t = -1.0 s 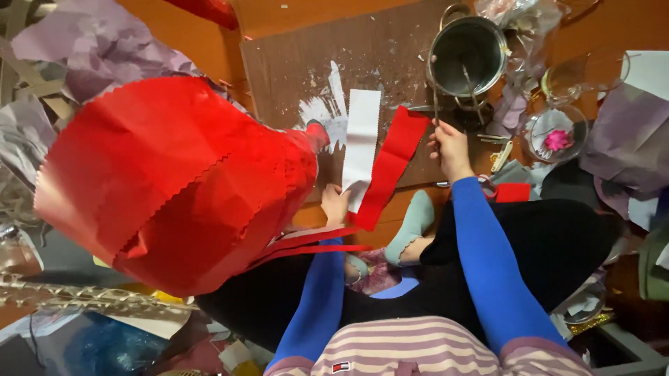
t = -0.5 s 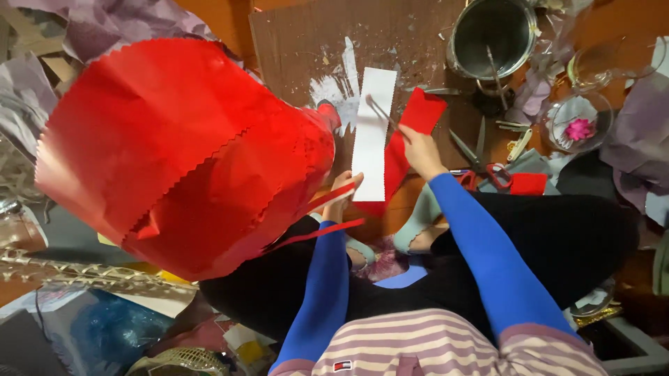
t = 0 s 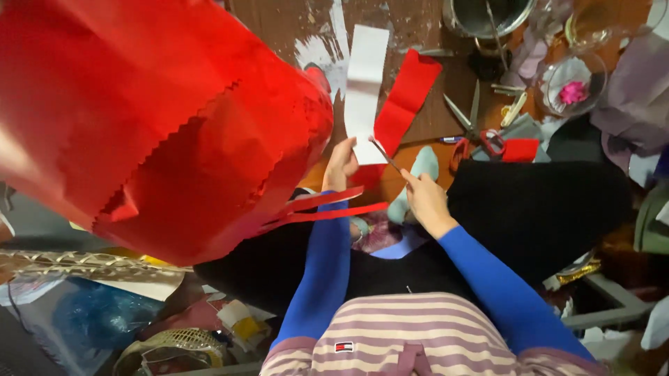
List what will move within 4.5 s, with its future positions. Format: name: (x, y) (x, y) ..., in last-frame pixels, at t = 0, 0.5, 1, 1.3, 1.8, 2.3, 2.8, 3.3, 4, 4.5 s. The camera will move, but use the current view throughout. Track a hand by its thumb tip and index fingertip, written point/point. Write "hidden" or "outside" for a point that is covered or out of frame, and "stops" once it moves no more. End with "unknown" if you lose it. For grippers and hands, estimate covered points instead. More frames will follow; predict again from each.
red paper strip with white back: (364, 94) (368, 92) (367, 95) (366, 102) (370, 102) (387, 112) (387, 148) (312, 164) (66, 46) (89, 33)
thin glue brush: (388, 158) (417, 191) (401, 97) (371, 56) (376, 59) hidden hidden hidden hidden hidden
left hand: (360, 134)/(356, 137) (358, 124)/(358, 128) (361, 132)/(360, 136) (363, 138)/(361, 145) (357, 157)/(351, 124) (371, 157)/(372, 136) (384, 199)/(368, 171) (213, 240)/(207, 242) outside/(4, 145) (56, 109)/(91, 121)
right hand: (408, 190)/(400, 170) (424, 208)/(414, 191) (418, 131)/(410, 114) (386, 88)/(379, 69) (391, 79)/(382, 66) (435, 99)/(426, 86) (420, 155)/(407, 148) (389, 137)/(372, 116) outside outside/(176, 6)

